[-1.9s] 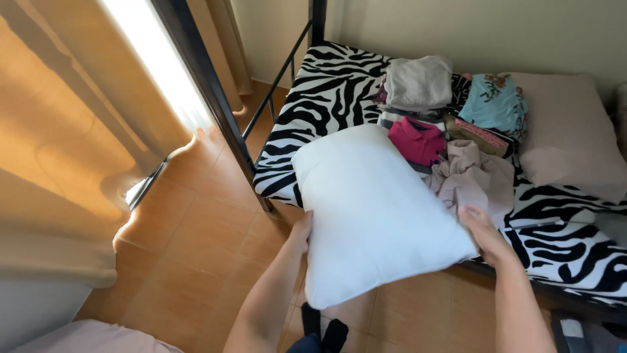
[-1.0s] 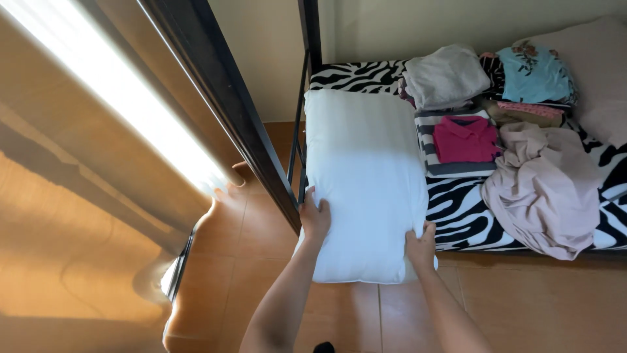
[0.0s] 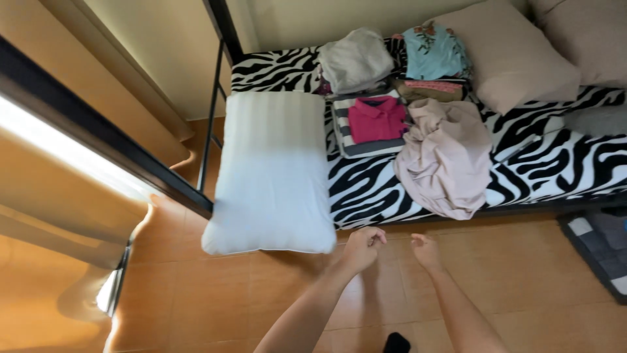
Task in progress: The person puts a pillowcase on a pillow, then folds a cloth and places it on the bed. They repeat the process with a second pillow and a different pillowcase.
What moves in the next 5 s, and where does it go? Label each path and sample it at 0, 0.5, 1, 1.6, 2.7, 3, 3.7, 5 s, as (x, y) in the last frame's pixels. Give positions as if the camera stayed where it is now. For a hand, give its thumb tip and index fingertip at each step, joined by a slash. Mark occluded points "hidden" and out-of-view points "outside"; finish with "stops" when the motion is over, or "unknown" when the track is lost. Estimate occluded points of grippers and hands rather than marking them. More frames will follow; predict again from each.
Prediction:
pale pink pillowcase: (444, 157) (449, 164) (488, 159) (488, 247) (432, 326) (493, 321) (512, 324) (507, 332)
left hand: (379, 240)/(383, 238) (433, 229)/(429, 226) (439, 233)/(437, 217) (440, 232)/(448, 231) (375, 254)/(363, 241) (486, 304)/(470, 276) (466, 296)/(449, 282) (460, 286)/(452, 287)
right hand: (412, 240)/(411, 235) (435, 238)/(432, 228) (446, 213)/(440, 212) (509, 240)/(510, 228) (451, 266)/(440, 260) (472, 250)/(453, 244) (498, 254)/(481, 249) (510, 291)/(517, 258)

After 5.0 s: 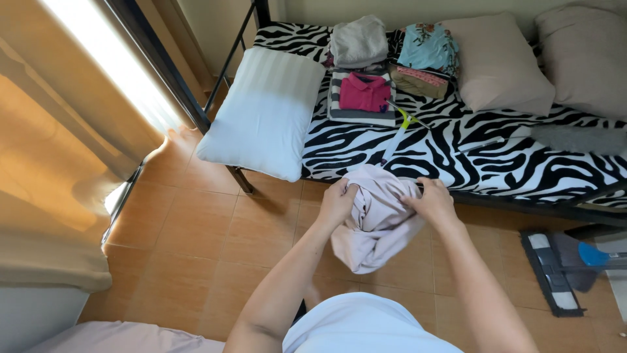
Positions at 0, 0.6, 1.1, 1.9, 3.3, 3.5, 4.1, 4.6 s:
pale pink pillowcase: (375, 216) (358, 214) (387, 228) (329, 233) (342, 234) (343, 226) (332, 214) (358, 211)
left hand: (356, 185)/(353, 189) (346, 177)/(339, 178) (373, 199)/(372, 201) (320, 175)/(321, 177) (318, 166)/(319, 168) (324, 165)/(327, 166) (304, 165)/(309, 170) (351, 176)/(351, 175)
right hand: (398, 205)/(413, 186) (389, 183)/(383, 187) (397, 175)/(393, 179) (357, 199)/(352, 197) (362, 201)/(354, 208) (358, 240)/(340, 233) (368, 185)/(365, 184) (364, 178)/(362, 172)

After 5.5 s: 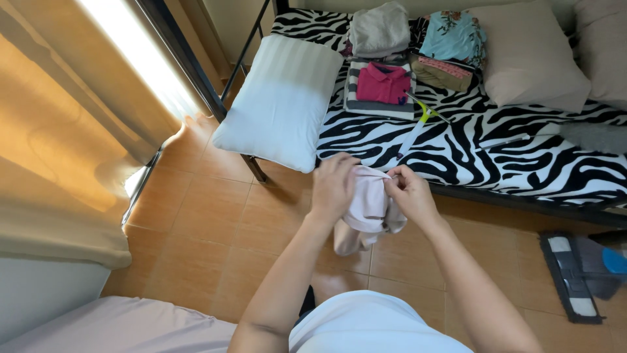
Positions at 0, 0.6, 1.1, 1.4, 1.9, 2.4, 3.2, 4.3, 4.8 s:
pale pink pillowcase: (366, 206) (374, 209) (368, 206) (357, 207) (365, 214) (370, 224) (360, 217) (358, 207) (338, 208)
left hand: (356, 171)/(357, 162) (370, 176)/(374, 174) (338, 167)/(346, 164) (342, 165)/(351, 164) (370, 175)/(368, 160) (390, 167)/(388, 163) (364, 164)/(360, 152) (351, 150)/(353, 145) (351, 151)/(354, 147)
right hand: (386, 180)/(388, 179) (385, 193)/(395, 179) (414, 189)/(420, 183) (375, 191)/(385, 184) (393, 172)/(390, 170) (380, 200)/(390, 195) (386, 186)/(387, 184) (374, 202)/(369, 197) (349, 195)/(348, 187)

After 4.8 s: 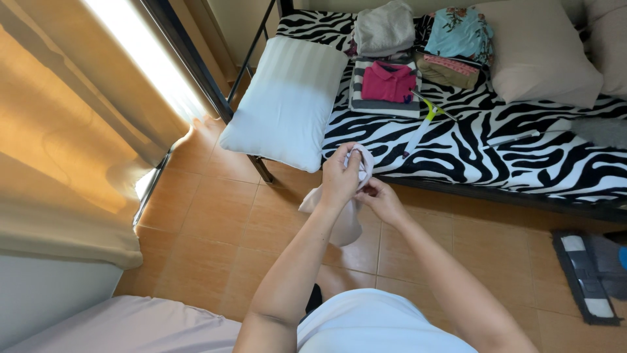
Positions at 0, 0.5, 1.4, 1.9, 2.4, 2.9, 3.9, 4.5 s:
pale pink pillowcase: (345, 208) (376, 215) (374, 203) (344, 200) (346, 198) (391, 219) (371, 192) (347, 202)
left hand: (357, 150)/(360, 147) (366, 173)/(370, 147) (359, 149)/(359, 150) (344, 140)/(342, 141) (313, 144)/(311, 145) (382, 178)/(381, 175) (329, 154)/(327, 156) (308, 168)/(302, 157)
right hand: (356, 194)/(355, 187) (388, 179)/(389, 177) (403, 211)/(401, 212) (348, 202)/(346, 199) (371, 179)/(374, 181) (392, 187)/(393, 183) (407, 189)/(411, 187) (380, 176)/(375, 168)

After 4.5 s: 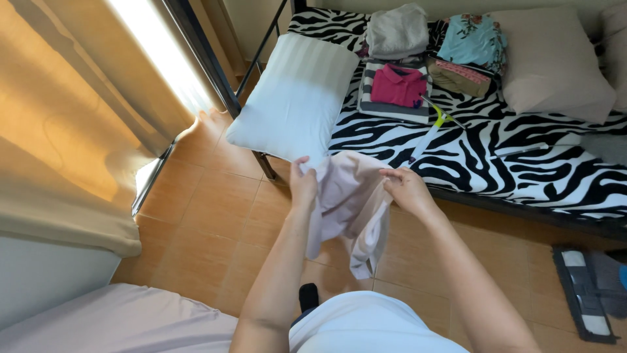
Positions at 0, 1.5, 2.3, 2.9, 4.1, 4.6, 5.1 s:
pale pink pillowcase: (350, 206) (390, 194) (341, 207) (353, 198) (385, 182) (401, 195) (394, 189)
left hand: (313, 169)/(306, 158) (324, 169)/(321, 165) (366, 170)/(365, 165) (328, 192)/(327, 188) (358, 225)/(358, 216) (361, 188)/(366, 190) (335, 164)/(339, 157)
right hand: (384, 182)/(380, 174) (466, 169)/(458, 170) (359, 182)/(364, 169) (378, 144)/(376, 145) (418, 145)/(411, 155) (445, 155)/(435, 159) (448, 167)/(441, 173)

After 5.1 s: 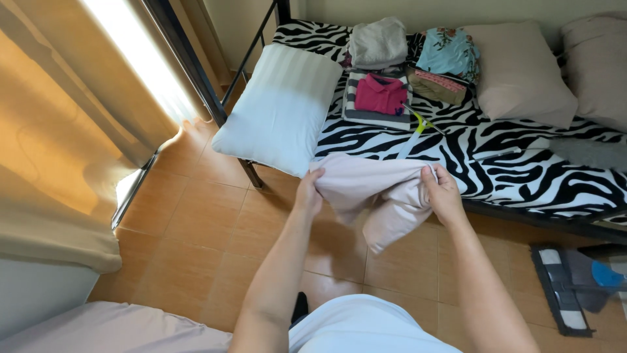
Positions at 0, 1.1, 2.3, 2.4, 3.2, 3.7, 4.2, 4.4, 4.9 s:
pale pink pillowcase: (377, 191) (353, 181) (344, 181) (338, 190) (355, 197) (350, 177) (301, 193) (294, 174) (290, 143)
left hand: (321, 168)/(324, 162) (288, 125)/(280, 124) (286, 138)/(279, 132) (307, 147)/(309, 128) (350, 167)/(353, 162) (309, 194)/(312, 188) (284, 174)/(275, 169) (264, 158)/(259, 152) (249, 111)/(253, 110)
right hand: (427, 168)/(421, 174) (428, 173)/(420, 172) (396, 195)/(399, 181) (383, 195)/(379, 177) (367, 165)/(367, 157) (368, 145)/(369, 140) (343, 145)/(347, 146) (334, 134)/(336, 137) (310, 123)/(320, 103)

